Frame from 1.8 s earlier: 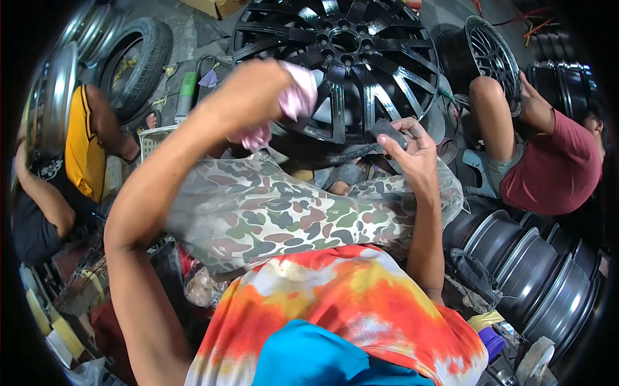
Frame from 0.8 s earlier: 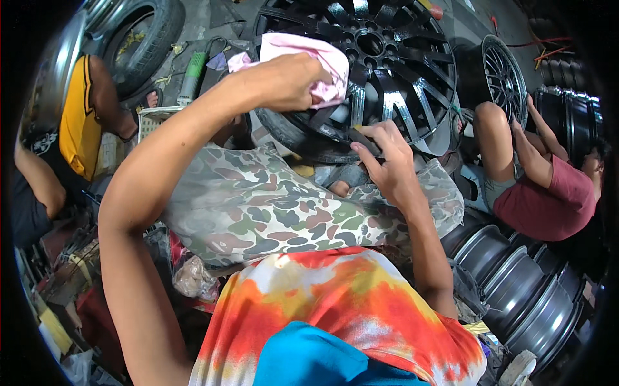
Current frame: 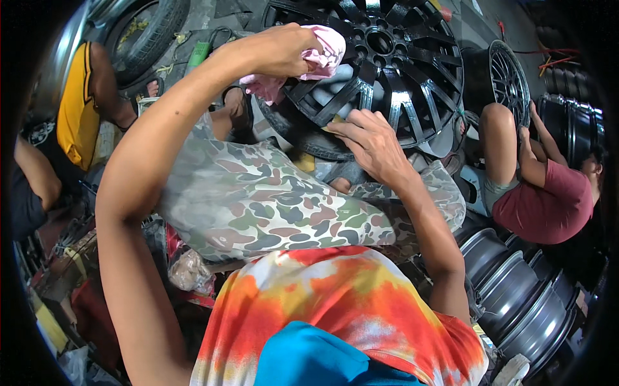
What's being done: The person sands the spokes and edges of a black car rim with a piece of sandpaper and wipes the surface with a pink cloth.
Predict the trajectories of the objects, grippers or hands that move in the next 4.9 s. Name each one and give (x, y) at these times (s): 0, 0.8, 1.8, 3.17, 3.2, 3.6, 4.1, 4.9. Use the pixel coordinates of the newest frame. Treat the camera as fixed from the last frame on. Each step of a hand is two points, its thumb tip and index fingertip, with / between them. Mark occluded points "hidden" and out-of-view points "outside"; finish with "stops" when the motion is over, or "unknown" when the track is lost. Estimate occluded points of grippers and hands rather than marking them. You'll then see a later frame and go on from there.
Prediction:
pink cloth: (309, 58) (304, 61) (302, 58) (304, 58) (304, 58) (302, 60) (301, 58) (292, 62)
yellow-backed grey sandpaper piece: (335, 126) (351, 134) (335, 122) (344, 125) (348, 128) (353, 135) (341, 128) (336, 122)
left hand: (302, 63)/(311, 53) (305, 64)/(314, 52) (306, 66)/(314, 58) (309, 68)/(314, 58) (308, 68)/(314, 59) (299, 70)/(305, 62) (294, 73)/(297, 67) (277, 84)/(286, 76)
right hand: (349, 139)/(336, 127) (357, 144)/(349, 132) (345, 135)/(338, 124) (345, 136)/(342, 128) (349, 138)/(345, 129) (361, 144)/(349, 131) (356, 145)/(341, 126) (336, 133)/(336, 128)

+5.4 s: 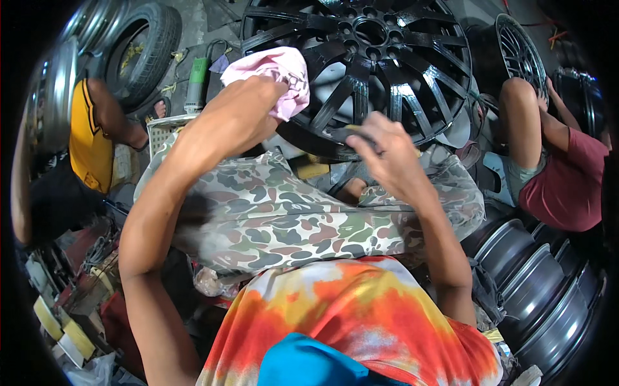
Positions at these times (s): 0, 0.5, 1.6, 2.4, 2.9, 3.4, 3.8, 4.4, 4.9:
pink cloth: (275, 77) (307, 138) (303, 181) (304, 144) (303, 138) (193, 168) (239, 246) (235, 235) (235, 235)
yellow-backed grey sandpaper piece: (360, 135) (415, 123) (407, 128) (469, 144) (458, 137) (458, 137) (458, 137) hidden hidden
small grey sandpaper piece: hidden hidden hidden hidden hidden hidden (427, 209) (475, 64) (441, 42)
left hand: (265, 108)/(277, 93) (337, 164)/(338, 150) (315, 194)/(324, 143) (328, 143)/(335, 128) (333, 137)/(334, 121) (191, 174)/(190, 159) (274, 276)/(260, 254) (445, 81)/(430, 66) (417, 22)/(413, 8)
right hand: (356, 138)/(357, 133) (407, 119)/(416, 117) (392, 123)/(408, 115) (462, 143)/(470, 141) (458, 168)/(463, 167) (373, 230)/(381, 226) (427, 205)/(430, 202) (480, 52)/(459, 44) (441, 52)/(427, 40)

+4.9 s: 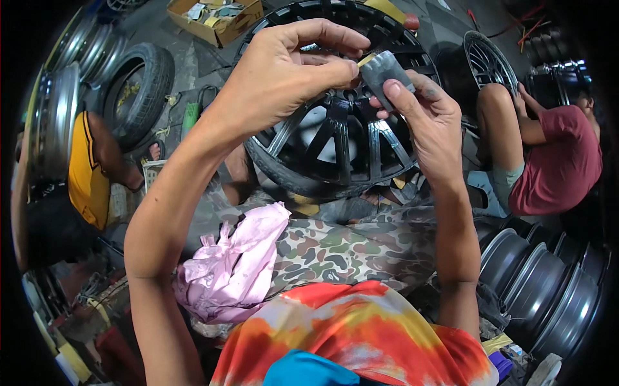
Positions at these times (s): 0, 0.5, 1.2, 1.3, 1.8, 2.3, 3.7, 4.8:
small grey sandpaper piece: (385, 77) (381, 121) (322, 169) (320, 167) stops
left hand: (361, 67)/(361, 54) (368, 109)/(367, 109) (285, 51)/(280, 52) (280, 51)/(276, 51) (282, 62)/(277, 62) (285, 66)/(280, 68) (285, 71)/(283, 72) (289, 73)/(287, 74)
right hand: (386, 86)/(377, 78) (385, 107)/(378, 105) (323, 169)/(324, 160) (320, 170)/(321, 162) (322, 172)/(321, 163) (317, 171)/(319, 163) stops

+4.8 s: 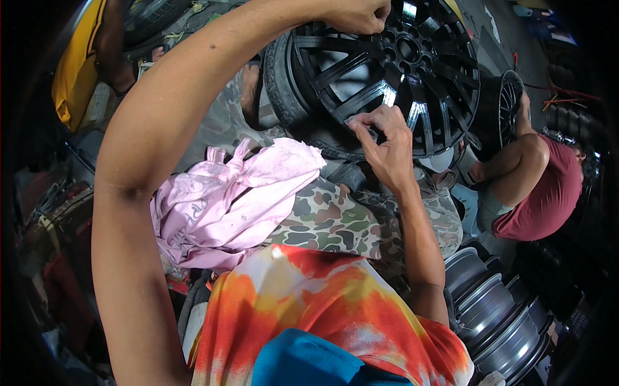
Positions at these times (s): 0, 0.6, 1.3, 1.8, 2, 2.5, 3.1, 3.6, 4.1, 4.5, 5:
left hand: (377, 21)/(369, 22) (369, 22)/(361, 24) (363, 26)/(354, 25) (366, 25)/(356, 25) (368, 25)/(358, 25) (369, 26)/(360, 27) (371, 26)/(362, 27) (367, 27)/(360, 27) (366, 29)/(359, 29) (367, 30)/(361, 29) (363, 27)/(353, 27)

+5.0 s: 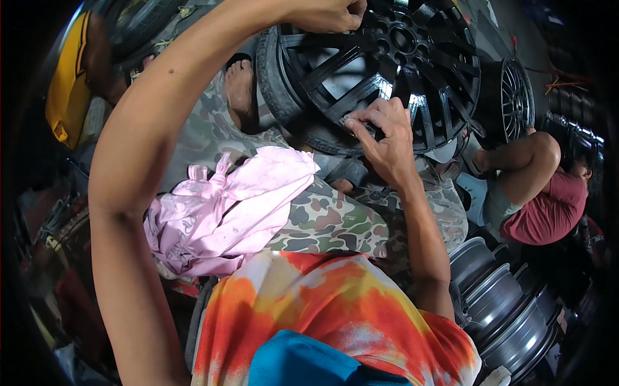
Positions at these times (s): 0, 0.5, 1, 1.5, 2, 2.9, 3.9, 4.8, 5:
pink cloth: (228, 211) (228, 211) (228, 211) (228, 211) (228, 211) (228, 211) (228, 211) (245, 228) (250, 225)
small grey sandpaper piece: (348, 120) (350, 119) (350, 119) (350, 118) (351, 117) (358, 131) (400, 117) (339, 133) (352, 141)
left hand: (356, 18)/(345, 19) (358, 19)/(350, 19) (359, 19)/(353, 20) (362, 22)/(353, 21) (362, 20)/(354, 19) (361, 25)/(347, 23) (308, 135)/(297, 115) (281, 205)/(292, 179) (286, 202)/(292, 177)
right hand: (350, 122)/(354, 117) (353, 122)/(357, 116) (354, 122)/(356, 115) (353, 121)/(356, 114) (353, 121)/(356, 115) (357, 131)/(360, 123) (394, 124)/(401, 115) (358, 150)/(348, 132) (366, 157)/(355, 136)

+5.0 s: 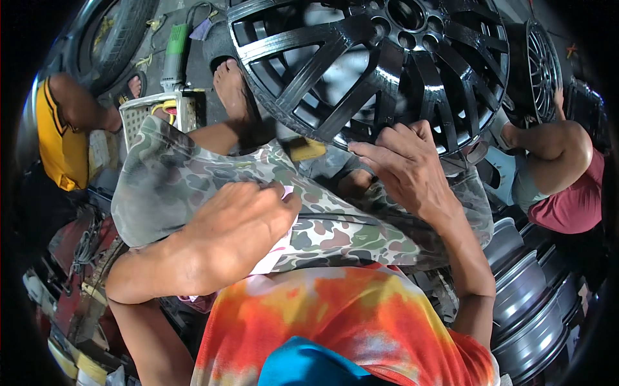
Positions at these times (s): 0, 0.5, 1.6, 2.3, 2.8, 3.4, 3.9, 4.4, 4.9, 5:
pink cloth: (253, 257) (246, 258) (236, 250) (236, 250) (231, 265) (186, 259) (259, 245) (264, 222) (273, 229) (278, 227)
small grey sandpaper piece: (353, 149) (339, 141) (355, 141) (340, 133) (346, 136) (352, 122) (450, 125) (441, 143) stops
left hand: (282, 237)/(286, 209) (281, 228)/(284, 199) (273, 173)/(258, 158) (274, 180)/(253, 163) (214, 228)/(194, 211) (89, 128)/(98, 124) (371, 115)/(388, 102) (343, 154)/(351, 136) (353, 248)/(358, 239) (356, 255)/(357, 243)
right hand: (373, 164)/(356, 145) (372, 162)/(345, 135) (364, 147)/(357, 135) (361, 145)/(351, 132) (357, 140)/(351, 130) (359, 129)/(357, 121) (446, 135)/(446, 124) (445, 155)/(446, 143) (447, 150)/(453, 142) (444, 147)/(450, 141)

